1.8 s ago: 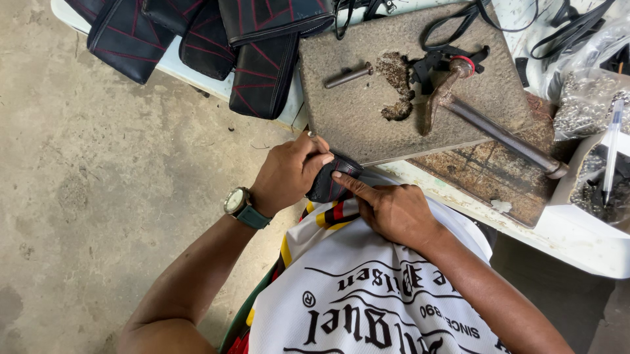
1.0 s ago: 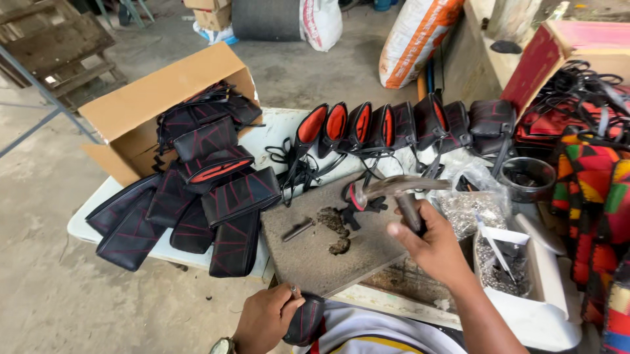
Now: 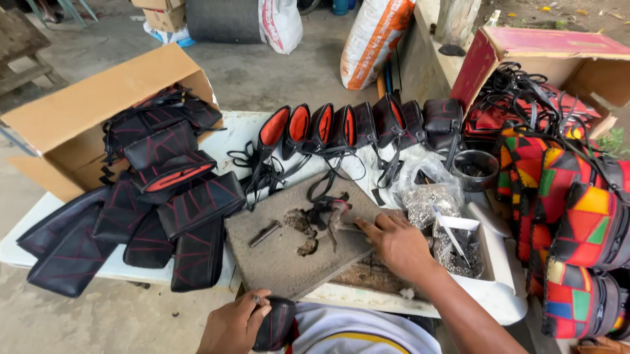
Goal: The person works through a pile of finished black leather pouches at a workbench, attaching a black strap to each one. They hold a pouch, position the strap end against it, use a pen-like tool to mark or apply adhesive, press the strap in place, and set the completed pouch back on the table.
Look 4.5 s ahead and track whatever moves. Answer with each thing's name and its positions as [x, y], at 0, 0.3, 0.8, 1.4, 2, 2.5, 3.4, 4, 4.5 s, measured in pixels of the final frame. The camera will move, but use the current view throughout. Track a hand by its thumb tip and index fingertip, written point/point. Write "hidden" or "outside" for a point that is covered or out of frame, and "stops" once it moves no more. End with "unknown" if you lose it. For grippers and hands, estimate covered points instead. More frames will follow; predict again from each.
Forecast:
black leather pouch with red stitching: [275, 324] [274, 324] [269, 333] [267, 338] outside [359, 246] [339, 215] stops
metal claw hammer: [360, 227] [373, 241] stops
thin metal hole punch: [258, 300] [256, 303] [263, 303] [277, 250] [289, 206] hidden hidden hidden hidden
left hand: [265, 306]/[264, 294] [266, 310]/[262, 305] [270, 309]/[261, 307] [258, 297]/[255, 301] [289, 223]/[273, 224] [310, 194]/[312, 188] [341, 188]/[327, 180] stops
right hand: [371, 239]/[359, 219] [339, 276]/[336, 250] [276, 323]/[281, 303] [273, 323]/[277, 308] outside [378, 257]/[387, 254] [430, 208]/[433, 204] [434, 207]/[436, 201] [433, 190]/[433, 184]

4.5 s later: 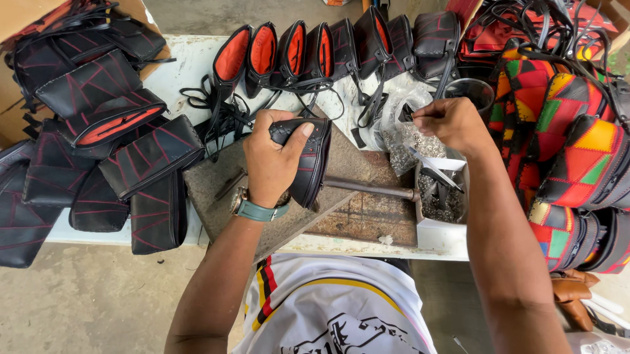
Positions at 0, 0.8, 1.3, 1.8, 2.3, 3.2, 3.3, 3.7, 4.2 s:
black leather pouch with red stitching: [306, 159] [306, 158] [308, 162] [307, 160] [306, 160] [302, 169] [302, 170] [302, 171] [352, 155]
left hand: [308, 125]/[290, 117] [310, 126]/[292, 119] [309, 133]/[289, 126] [307, 131]/[287, 123] [306, 131]/[286, 122] [299, 148]/[284, 137] [299, 148]/[284, 137] [307, 159]/[287, 144] [204, 129]/[193, 122]
right hand: [417, 125]/[417, 118] [322, 147]/[337, 142] [323, 163]/[333, 149] [415, 135]/[422, 132] [419, 129]/[416, 124] [317, 152]/[335, 147] [316, 153]/[334, 146] [318, 161]/[335, 146] [372, 173]/[378, 153]

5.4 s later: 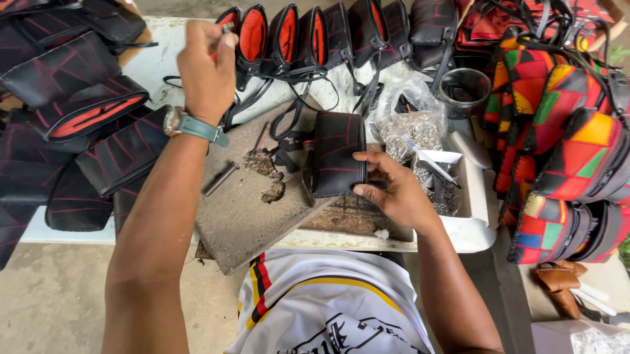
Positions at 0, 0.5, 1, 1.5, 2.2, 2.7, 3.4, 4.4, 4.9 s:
black leather pouch with red stitching: [339, 153] [344, 129] [354, 122] stops
black wrist strap with metal ring: [228, 106] [254, 160] [268, 194] [268, 178] [265, 164] [245, 187] [277, 199] [318, 200] [309, 204]
small black leather tab: hidden hidden hidden hidden hidden hidden [296, 164] [326, 196] [335, 178]
left hand: [233, 32]/[222, 32] [271, 120]/[260, 104] [265, 152]/[256, 145] [249, 132]/[236, 132] [214, 121]/[220, 108] [231, 145]/[238, 134] [278, 166]/[279, 154] [313, 206]/[315, 194] [327, 183]/[320, 172]
right hand: [356, 191]/[357, 158] [365, 160]/[369, 135] [329, 184]/[314, 174] [271, 195]/[260, 195] [298, 208]/[306, 201] [294, 185]/[301, 161] [308, 171]/[307, 158] [329, 203]/[334, 197] [343, 187]/[347, 179]

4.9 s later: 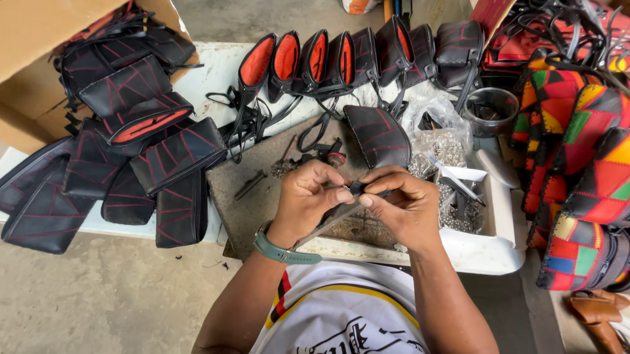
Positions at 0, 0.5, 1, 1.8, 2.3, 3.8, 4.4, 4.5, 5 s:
black wrist strap with metal ring: [330, 211] [329, 214] [330, 221] [353, 206] [324, 229] [367, 229] [366, 217] stops
small black leather tab: [356, 188] [363, 187] [358, 200] [359, 201] [364, 209] [372, 227] [372, 217] [384, 222] [379, 220]
left hand: [348, 192]/[342, 182] [346, 193]/[349, 177] [342, 202]/[349, 193] [352, 215]/[352, 199] [353, 217]/[357, 201] [364, 240]/[364, 222] [364, 227]/[363, 213] [364, 224]/[366, 208] [361, 226]/[364, 208]
right hand: [363, 197]/[368, 189] [368, 199]/[372, 191] [364, 210]/[366, 202] [364, 210]/[370, 206] [365, 220]/[374, 215] [376, 232]/[385, 228] [371, 223]/[382, 222] [376, 229]/[385, 221] [376, 231]/[383, 221]

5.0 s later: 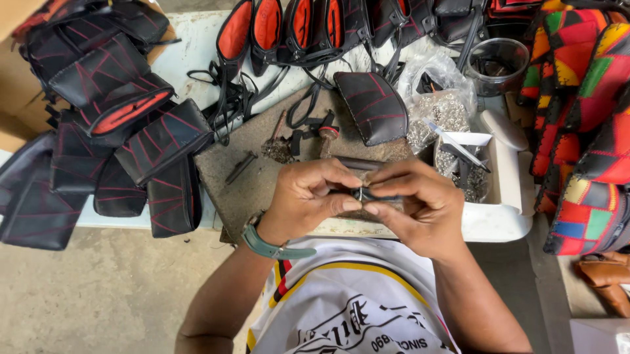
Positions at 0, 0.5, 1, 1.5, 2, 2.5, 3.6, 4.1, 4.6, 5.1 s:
black leather pouch with red stitching: [371, 108] [371, 108] [371, 108] [371, 108] [371, 108] [373, 67] [380, 140] [372, 139] [369, 142] [369, 144]
black wrist strap with metal ring: [359, 196] [361, 199] [364, 191] [337, 215] [401, 219] [408, 226] [400, 222] [403, 232] [373, 224] [360, 215]
small black leather tab: [372, 196] [365, 197] [357, 189] [357, 187] [421, 190] [430, 177] [398, 174] [397, 182] [379, 182] [362, 181]
left hand: [354, 203]/[356, 184] [357, 207]/[361, 188] [359, 200]/[360, 180] [358, 199]/[362, 181] [417, 145]/[420, 133] [406, 100]/[397, 102] [384, 168]/[387, 175] [389, 182]/[392, 182] [377, 180]/[380, 171] [360, 173]/[366, 165]
right hand: [370, 207]/[376, 196] [372, 208]/[382, 204] [369, 201]/[379, 193] [370, 205]/[378, 185] [420, 198]/[420, 194] [431, 183]/[432, 177] [402, 173]/[423, 169] [402, 177]/[414, 173] [390, 187]/[388, 176] [466, 175]/[465, 175]

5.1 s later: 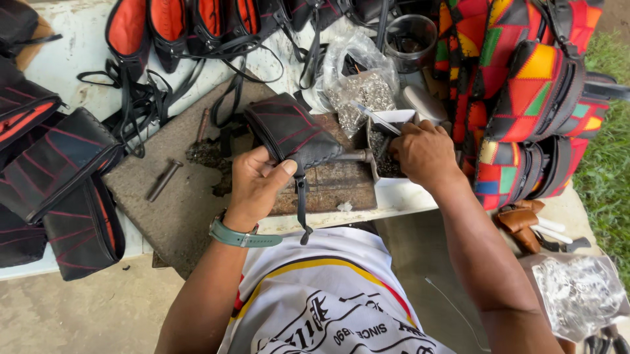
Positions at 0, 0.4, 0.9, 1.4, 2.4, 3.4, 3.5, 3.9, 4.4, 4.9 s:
black leather pouch with red stitching: [292, 134] [283, 136] [278, 129] [277, 125] [229, 129] [255, 152] [261, 152] [244, 150] [267, 155] [256, 161]
black wrist strap with metal ring: [301, 206] [294, 210] [283, 203] [283, 207] [328, 223] [264, 232] [272, 228] [273, 220] [258, 97] [284, 127]
small black leather tab: [298, 172] [294, 168] [286, 169] [288, 162] hidden [256, 149] [264, 149] [270, 171] hidden hidden
left hand: [294, 164]/[299, 155] [290, 156]/[290, 162] [285, 155]/[288, 153] [285, 154]/[287, 149] [307, 186]/[308, 172] [235, 147]/[252, 140] [248, 136]/[258, 149] [265, 150]/[273, 139] [259, 134]/[269, 134] [285, 160]/[287, 140]
right hand: [397, 150]/[396, 150] [394, 149]/[396, 147] [393, 142]/[396, 140] [355, 162]/[351, 155] [319, 179]/[328, 144] [466, 266]/[525, 231] [462, 309]/[519, 294] [304, 216]/[269, 210] [289, 97]/[286, 77] [294, 139]/[299, 129]

